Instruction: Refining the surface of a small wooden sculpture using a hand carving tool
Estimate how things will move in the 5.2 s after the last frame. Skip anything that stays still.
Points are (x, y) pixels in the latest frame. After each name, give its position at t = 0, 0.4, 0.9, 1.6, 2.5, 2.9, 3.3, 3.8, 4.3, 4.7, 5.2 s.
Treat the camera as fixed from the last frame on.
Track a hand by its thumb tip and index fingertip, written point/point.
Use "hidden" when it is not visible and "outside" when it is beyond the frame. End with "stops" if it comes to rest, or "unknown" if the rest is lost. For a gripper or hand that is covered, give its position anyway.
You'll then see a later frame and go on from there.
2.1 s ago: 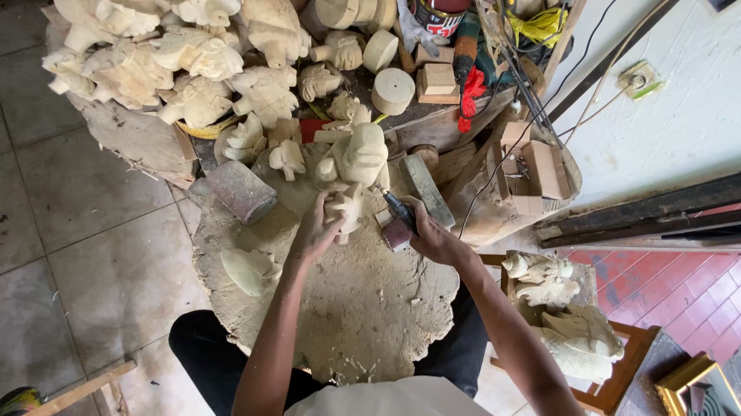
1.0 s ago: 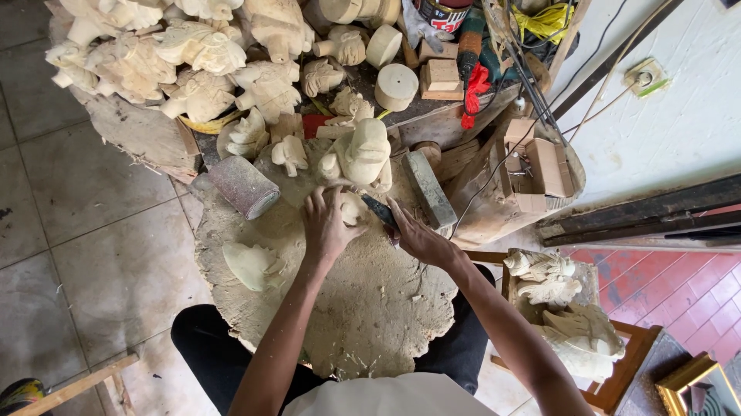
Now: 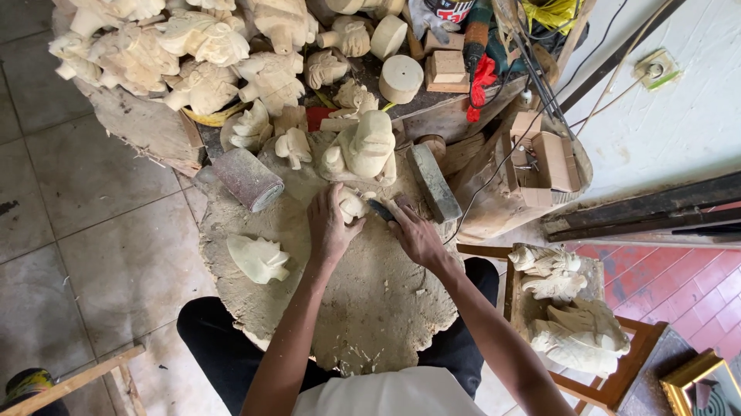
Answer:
right hand: (390, 223)/(384, 201) (387, 223)/(381, 206) (384, 227)/(377, 209) (389, 220)/(383, 198) (384, 221)/(381, 210) (385, 220)/(381, 201) (385, 222)/(380, 200) (384, 223)/(376, 203) (384, 225)/(378, 215) (388, 219)/(384, 209) (389, 217)/(384, 197)

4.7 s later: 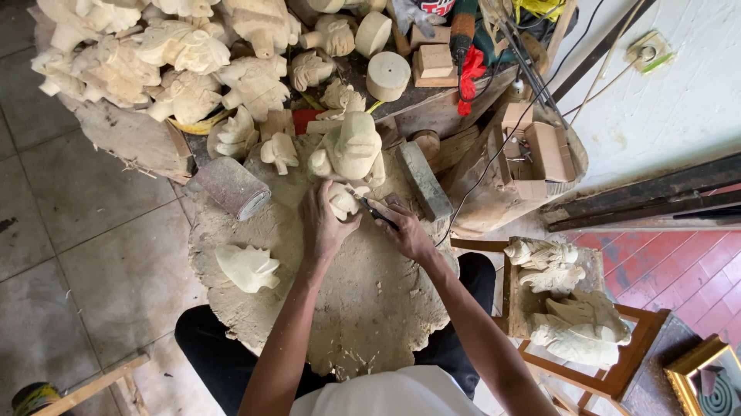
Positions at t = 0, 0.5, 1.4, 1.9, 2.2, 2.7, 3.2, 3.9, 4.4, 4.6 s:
right hand: (376, 221)/(372, 210) (378, 218)/(372, 198) (382, 214)/(376, 191) (378, 219)/(371, 201) (380, 219)/(372, 199) (374, 226)/(366, 205) (373, 236)/(368, 227) (374, 226)/(367, 218) (372, 227)/(364, 212) (378, 217)/(369, 196)

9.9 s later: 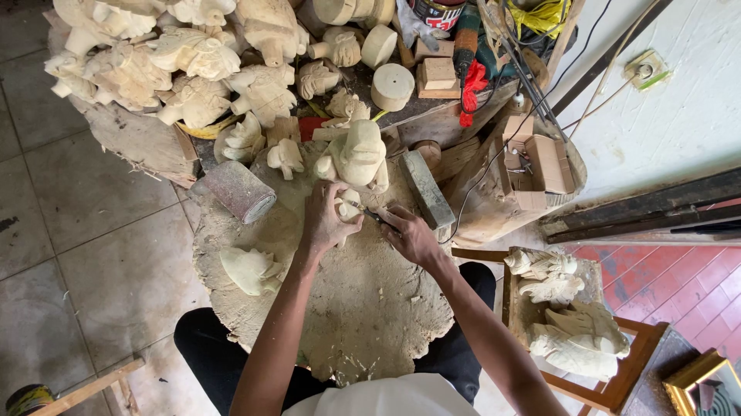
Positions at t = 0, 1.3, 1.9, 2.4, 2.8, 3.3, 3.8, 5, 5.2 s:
dark-handled carving knife: (374, 216) (376, 204) (381, 215) (394, 206) (382, 213) (373, 218) (378, 219) stops
left hand: (360, 223)/(346, 188) (361, 223)/(346, 187) (361, 227)/(342, 187) (368, 220)/(348, 194) (365, 229)/(343, 196) (354, 237)/(345, 199) (359, 239)/(345, 191) stops
right hand: (382, 230)/(375, 214) (384, 211)/(371, 202) (383, 226)/(375, 206) (399, 218)/(393, 192) (385, 222)/(377, 204) (378, 228)/(372, 216) (387, 228)/(376, 213) (386, 228)/(378, 210) (389, 227)/(380, 206)

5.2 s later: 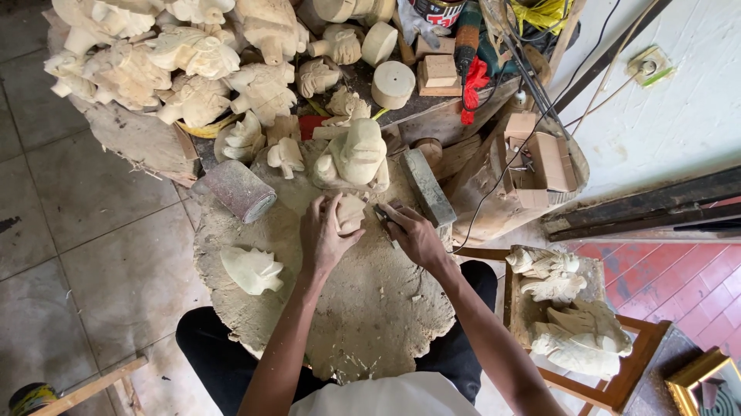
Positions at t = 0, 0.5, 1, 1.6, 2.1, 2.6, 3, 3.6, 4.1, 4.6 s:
dark-handled carving knife: (383, 215) (388, 211) (385, 212) (384, 210) (383, 217) (376, 218) (381, 217) (372, 216) (369, 211) (366, 212)
left hand: (362, 234)/(340, 195) (362, 235)/(340, 196) (363, 237)/(342, 197) (362, 236)/(341, 195) (362, 234)/(340, 194) (363, 233)/(341, 193) (362, 233)/(340, 193) (364, 234)/(339, 190) (366, 236)/(333, 185) (366, 237)/(328, 184)
right hand: (390, 226)/(381, 205) (393, 221)/(386, 204) (388, 218)/(381, 202) (388, 217)/(379, 197) (383, 222)/(375, 204) (387, 231)/(379, 216) (386, 227)/(381, 209) (378, 228)/(371, 214) (375, 223)/(365, 208) (374, 223)/(363, 207)

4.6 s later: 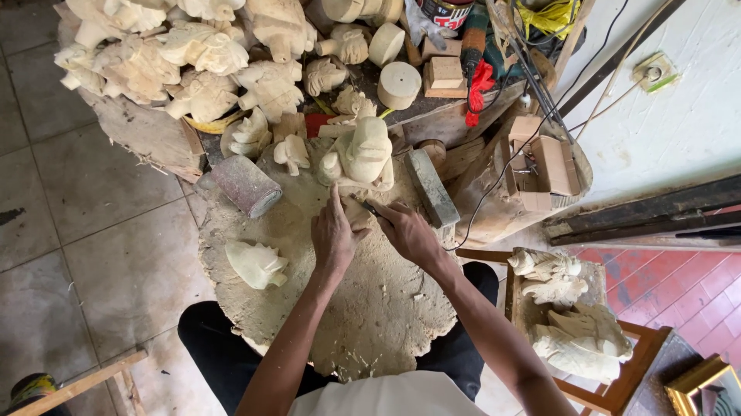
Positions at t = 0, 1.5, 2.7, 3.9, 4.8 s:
dark-handled carving knife: (373, 210) (376, 221) (384, 223) (390, 202) (391, 205)
left hand: (371, 235)/(335, 182) (366, 231)/(345, 191) stops
right hand: (380, 221)/(370, 205) (384, 237)/(376, 222) (391, 234)/(382, 217) (395, 212)/(385, 196) (396, 215)/(389, 200)

